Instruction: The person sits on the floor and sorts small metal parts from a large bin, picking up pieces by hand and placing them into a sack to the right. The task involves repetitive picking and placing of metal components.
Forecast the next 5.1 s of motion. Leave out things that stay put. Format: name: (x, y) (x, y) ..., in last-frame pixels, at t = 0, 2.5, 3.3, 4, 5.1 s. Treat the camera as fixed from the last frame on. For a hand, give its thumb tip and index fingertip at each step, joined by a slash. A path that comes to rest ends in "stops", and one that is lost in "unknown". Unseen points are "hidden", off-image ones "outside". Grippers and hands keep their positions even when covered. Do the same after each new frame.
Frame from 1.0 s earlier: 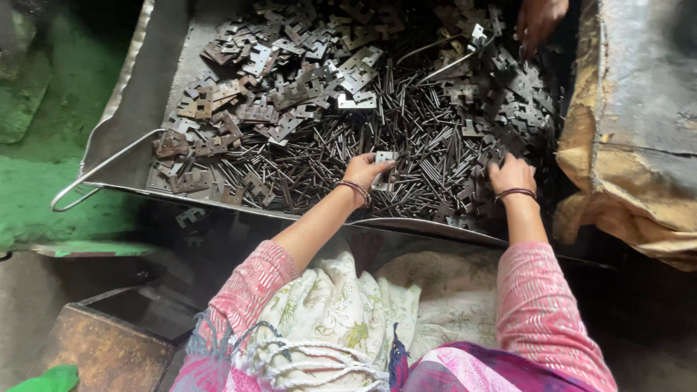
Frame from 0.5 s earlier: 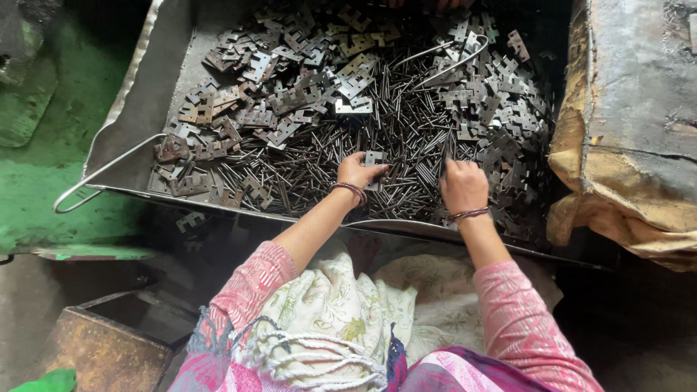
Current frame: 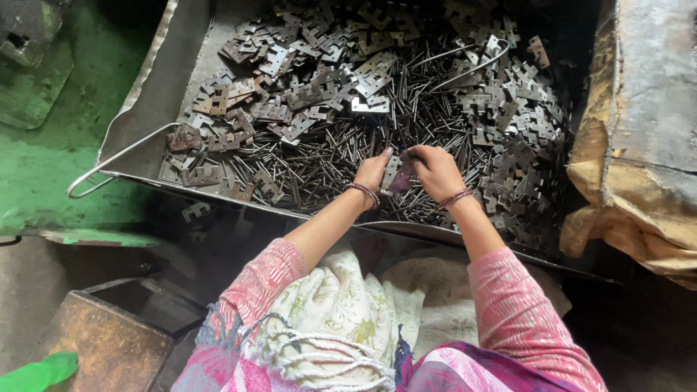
notched steel hinge leaf: hidden hidden (393, 151) (407, 167) (402, 159)
dark steel hinge leaf: hidden hidden hidden (502, 184) (408, 173)
left hand: (388, 149)/(397, 162) (323, 129)/(323, 131) (390, 159)/(378, 134) (399, 173)/(400, 156) (399, 171)/(402, 151)
right hand: (415, 161)/(410, 153) (636, 171)/(633, 154) (441, 172)/(442, 169) (498, 188)/(503, 176) (402, 185)/(407, 171)

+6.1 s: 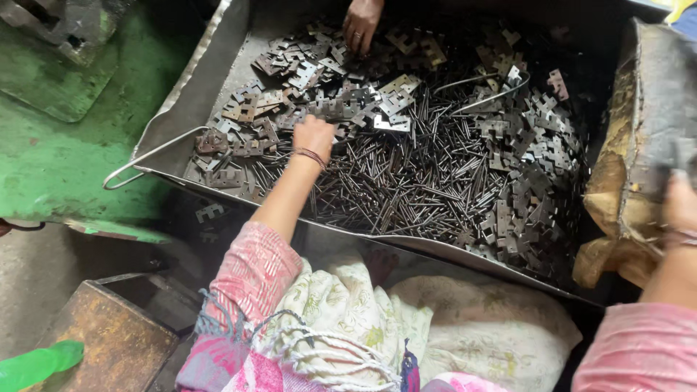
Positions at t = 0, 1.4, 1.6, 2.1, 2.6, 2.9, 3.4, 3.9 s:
notched steel hinge leaf: (686, 156) outside outside outside hidden hidden hidden hidden
dark steel hinge leaf: (694, 160) outside outside outside hidden hidden hidden hidden
left hand: (326, 143)/(328, 139) (350, 161)/(338, 142) (345, 146)/(337, 140) (346, 153)/(348, 143) (361, 139)/(359, 133) (433, 160)/(436, 155) (436, 189)/(457, 178) (434, 198)/(436, 197)
right hand: (649, 176)/(652, 158) (488, 228)/(490, 212) (488, 228)/(489, 212) (487, 228)/(489, 211) (488, 229)/(490, 212) stops

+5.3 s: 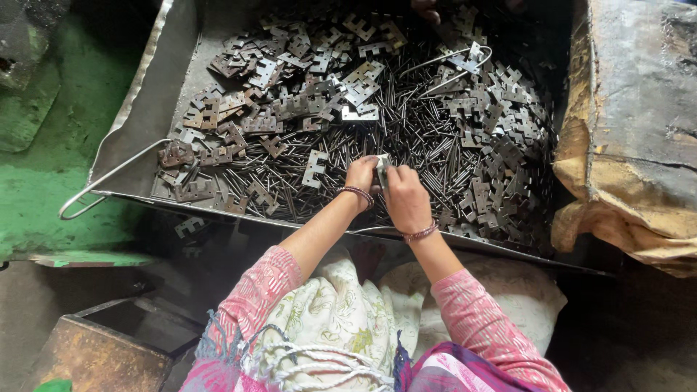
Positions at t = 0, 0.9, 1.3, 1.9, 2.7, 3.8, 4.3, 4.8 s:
small steel hinge: (382, 169) (394, 171) (548, 129) hidden hidden hidden hidden hidden
shiny E-shaped hinge leaf: (315, 169) (315, 169) hidden hidden hidden (384, 178) (377, 175) (378, 175)
grey steel hinge leaf: hidden hidden hidden hidden hidden hidden (478, 182) (461, 188)
left hand: (375, 158)/(383, 159) (391, 165)/(400, 162) (335, 157)/(331, 148) (336, 145)/(347, 136) (401, 189)/(400, 188) (383, 163)/(384, 156) (380, 164)/(380, 148) (381, 166)/(385, 150)
right hand: (388, 187)/(389, 169) (392, 184)/(398, 158) (549, 144)/(553, 123) (632, 152)/(633, 133) (460, 205)/(460, 187) (496, 183)/(505, 174) (472, 186)/(479, 175) (459, 200)/(467, 180)

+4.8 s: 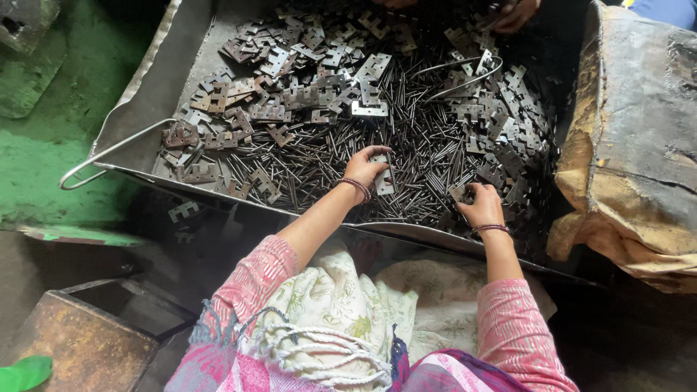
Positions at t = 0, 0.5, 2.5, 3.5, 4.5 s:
grey steel hinge leaf: (462, 193) (400, 174) hidden hidden hidden
left hand: (385, 165)/(390, 151) (383, 157)/(394, 150) (276, 147)/(281, 145) (350, 143)/(357, 140) (398, 162)/(401, 153)
right hand: (459, 205)/(468, 185) (395, 182)/(410, 161) unknown

